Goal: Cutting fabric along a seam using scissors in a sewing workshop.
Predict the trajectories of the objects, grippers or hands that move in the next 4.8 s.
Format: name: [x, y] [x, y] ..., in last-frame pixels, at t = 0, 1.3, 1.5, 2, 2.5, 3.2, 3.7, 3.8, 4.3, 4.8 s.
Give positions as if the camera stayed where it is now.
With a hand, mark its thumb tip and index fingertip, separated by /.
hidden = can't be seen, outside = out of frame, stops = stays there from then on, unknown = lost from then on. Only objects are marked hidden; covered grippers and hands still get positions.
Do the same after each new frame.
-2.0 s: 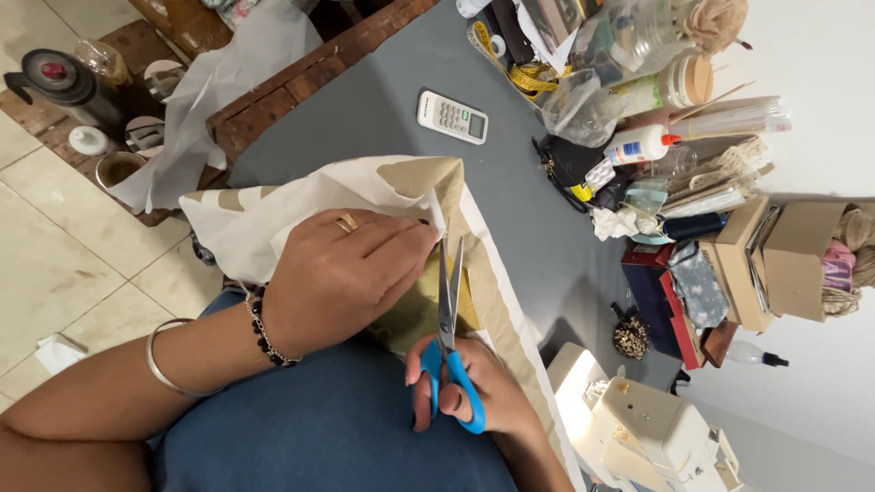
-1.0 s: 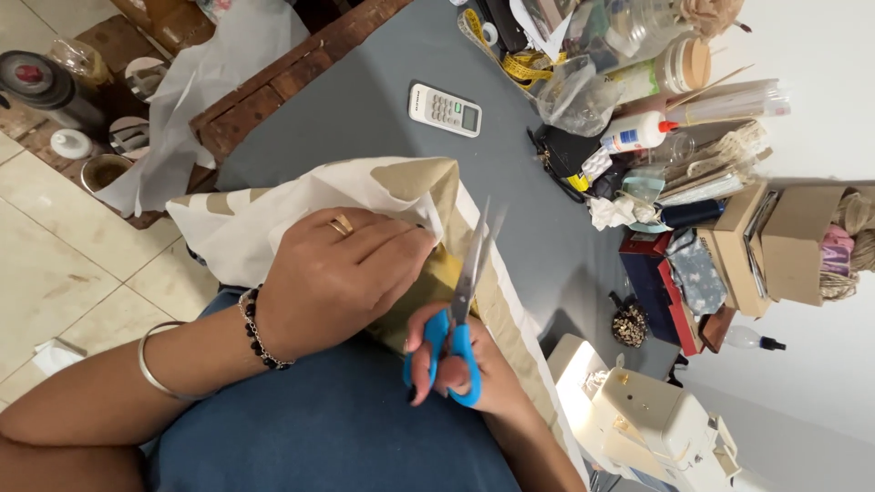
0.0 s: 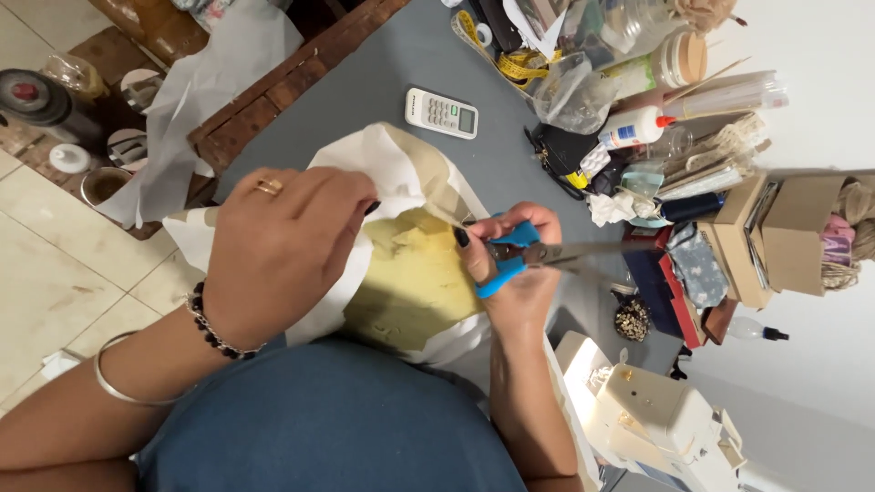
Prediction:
blue-handled scissors: [530, 254] [452, 342] [449, 341] [442, 327] [574, 287] [507, 190] [495, 285] [495, 292] [482, 288] [476, 282]
white, beige and olive fabric cover: [403, 280] [387, 294] [389, 298] [395, 304] [400, 302] [416, 296] [406, 294] stops
left hand: [360, 191]/[362, 197] [372, 241]/[396, 223] [377, 243]/[392, 224] [389, 249]/[400, 237] [400, 249]/[391, 228] [432, 238]/[411, 196] [390, 203]/[403, 194] stops
right hand: [465, 238]/[508, 224] [463, 409]/[426, 395] [457, 405]/[421, 394] [444, 391]/[412, 384] [450, 305]/[517, 223] [448, 186]/[481, 159] [497, 350]/[464, 341] [496, 354]/[471, 348] [504, 351]/[472, 350] [478, 343]/[462, 338]

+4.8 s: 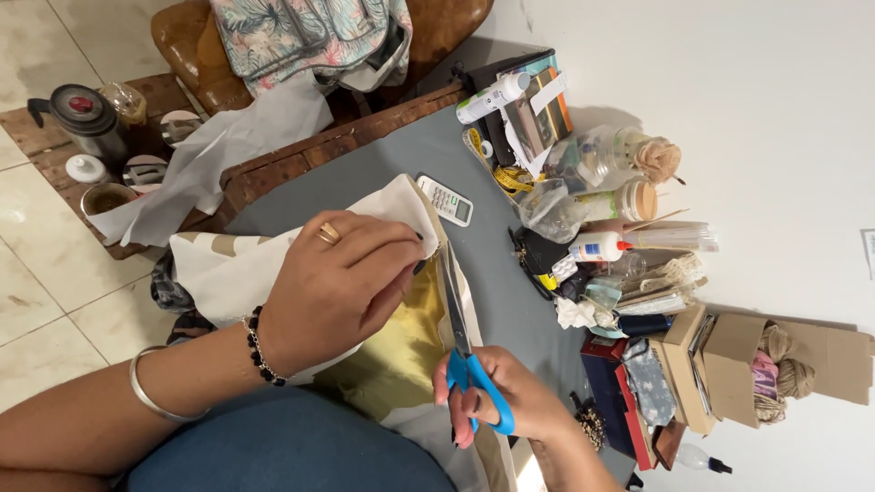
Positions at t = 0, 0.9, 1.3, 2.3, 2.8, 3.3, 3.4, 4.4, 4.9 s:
blue-handled scissors: [462, 347] [464, 342] [474, 337] [506, 246] [477, 349] [465, 334] stops
left hand: [410, 259]/[421, 252] [392, 257]/[415, 248] [407, 275]/[425, 270] [421, 259]/[410, 235] [398, 249]/[415, 228] [398, 248]/[415, 230] [400, 247]/[418, 228] [402, 251]/[420, 232] [385, 240]/[418, 234]
right hand: [459, 402]/[439, 402] [445, 389]/[447, 384] [459, 391]/[454, 387] [445, 242]/[475, 221] [492, 410]/[450, 383] [458, 387]/[448, 380] [457, 386]/[449, 382] [461, 384]/[458, 380] [460, 385]/[458, 377]

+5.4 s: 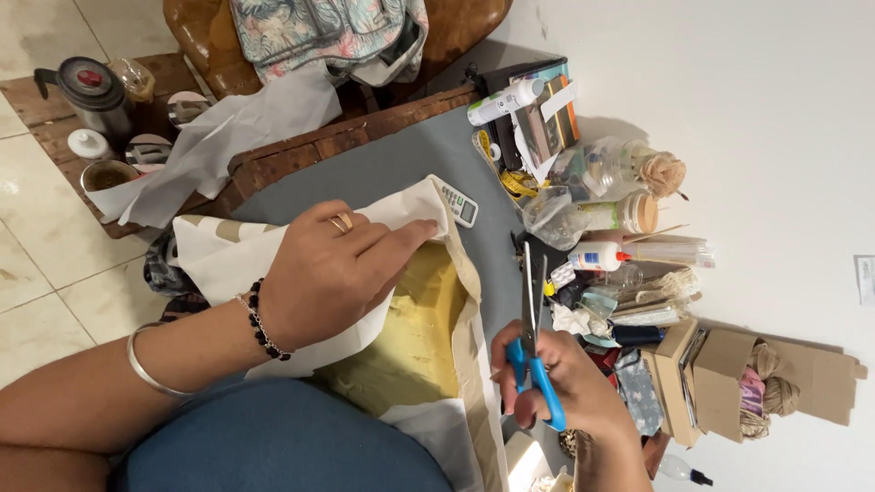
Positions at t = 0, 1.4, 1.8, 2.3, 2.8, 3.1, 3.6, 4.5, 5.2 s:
blue-handled scissors: [530, 348] [477, 330] [545, 290] [521, 239] [590, 246] [474, 333] [476, 318] [480, 290] [511, 241]
white, beige and olive fabric cover: [407, 331] [407, 337] [412, 337] [401, 327] [405, 331] [396, 338] [391, 332] [400, 341] [380, 330]
left hand: [411, 235]/[431, 226] [420, 249]/[437, 241] [436, 251]/[436, 245] [394, 221]/[404, 217] [423, 224]/[432, 205] [420, 232]/[431, 215] [423, 229]/[434, 217] [430, 247]/[439, 233] [378, 202]/[389, 200]
right hand: [515, 402]/[498, 380] [458, 376]/[460, 369] [509, 340]/[494, 290] [467, 229]/[500, 216] [516, 270]/[537, 226] [485, 400]/[451, 370] [474, 378]/[459, 362] [454, 343]/[460, 335] [463, 216]/[500, 207]

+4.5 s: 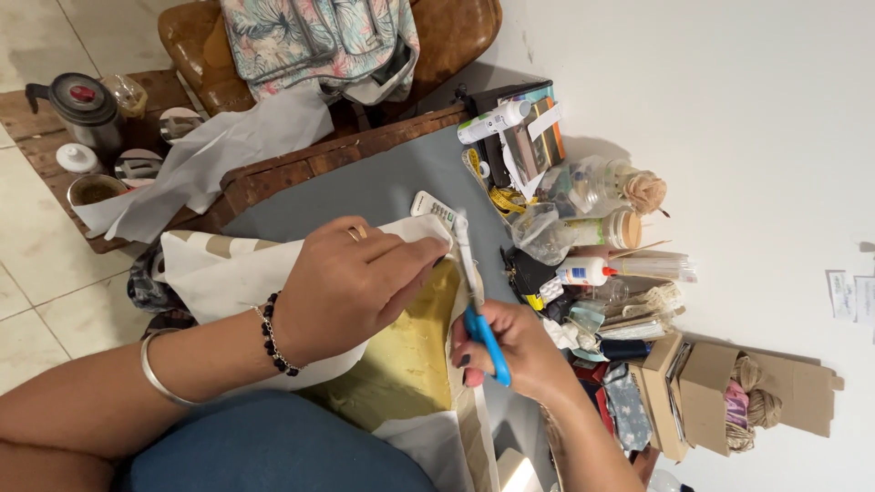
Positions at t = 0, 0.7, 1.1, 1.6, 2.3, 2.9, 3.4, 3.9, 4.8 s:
blue-handled scissors: [476, 303] [506, 255] [541, 249] [465, 343] [458, 340] [459, 335] [564, 301] [505, 233] [548, 310]
white, beige and olive fabric cover: [399, 353] [380, 342] [379, 346] [374, 352] [373, 354] [373, 358] [377, 349] [380, 347] [370, 351]
left hand: [429, 262]/[438, 248] [381, 218]/[391, 216] [419, 222]/[421, 209] [417, 237]/[417, 231] [415, 244]/[417, 239] [404, 242]/[412, 239] [409, 237]/[415, 227] [392, 207]/[395, 209] [420, 237]/[416, 227]
right hand: [451, 355]/[456, 348] [460, 231]/[496, 223] [484, 261]/[518, 213] [456, 403]/[447, 397] [449, 395]/[442, 391] [443, 389]/[447, 380] [485, 340]/[498, 266] [440, 228]/[477, 212] [530, 394]/[470, 326]

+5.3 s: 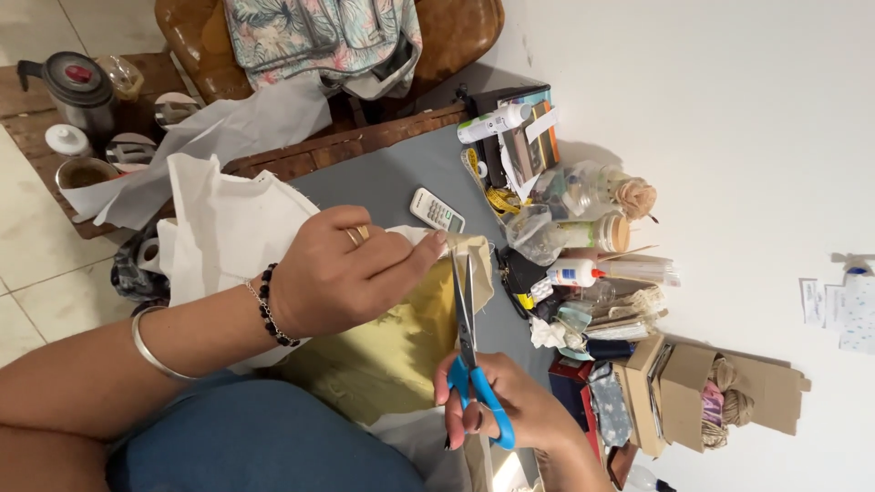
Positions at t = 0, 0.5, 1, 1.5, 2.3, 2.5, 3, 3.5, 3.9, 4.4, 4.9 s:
blue-handled scissors: [468, 355] [467, 352] [471, 349] [471, 349] [464, 350] [465, 339] [592, 319] [524, 206] [515, 242] [509, 374] [444, 365]
white, beige and olive fabric cover: [376, 353] [377, 349] [377, 349] [377, 349] [377, 352] [379, 352] [382, 348] [382, 326] [385, 321] [424, 362] [423, 371]
left hand: [427, 240]/[440, 237] [416, 236]/[444, 238] [420, 238]/[445, 236] [417, 236]/[443, 236] [417, 243]/[441, 239] [436, 263]/[434, 258] [434, 255]/[438, 235] [421, 169]/[421, 172] [441, 145]/[395, 140] [451, 306]/[493, 288] [475, 311]/[461, 318]
right hand: [452, 411]/[437, 401] [461, 411]/[441, 401] [472, 407]/[448, 401] [473, 410]/[447, 402] [459, 405]/[444, 405] [448, 391]/[445, 388] [486, 332]/[532, 265] [451, 198]/[494, 186] [453, 262]/[497, 218] [491, 384]/[497, 354] [449, 388]/[459, 372]

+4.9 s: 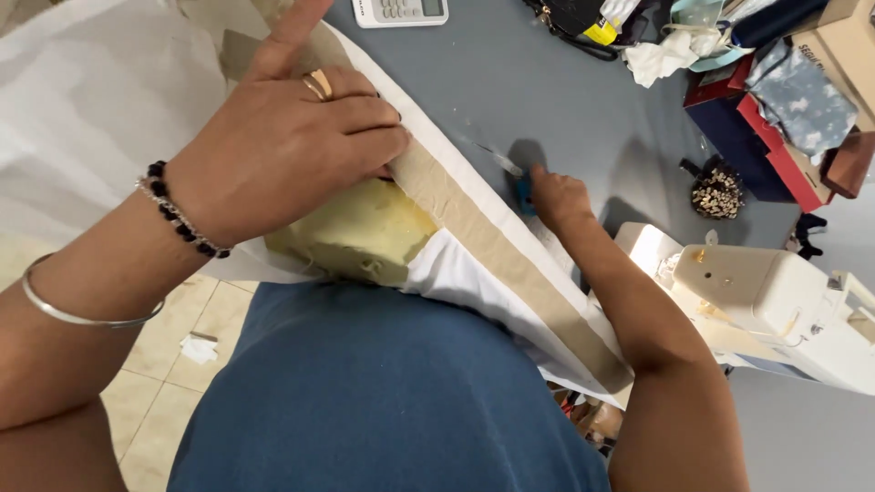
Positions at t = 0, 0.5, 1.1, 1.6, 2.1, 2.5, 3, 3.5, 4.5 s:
blue-handled scissors: [517, 178] [549, 181] hidden hidden hidden hidden hidden hidden hidden
white, beige and olive fabric cover: [362, 232] [390, 195] [389, 188] [370, 228] [383, 195] [370, 205] [363, 196] [325, 241] [344, 260]
left hand: [391, 123]/[378, 143] [408, 82]/[404, 88] [379, 145]/[367, 154] [344, 193]/[327, 204] [303, 306]/[305, 300] [284, 290]/[310, 275] [272, 294]/[313, 251] [265, 286]/[259, 307] [305, 298]/[307, 302]
right hand: [534, 197]/[540, 176] [587, 309]/[578, 212] unknown

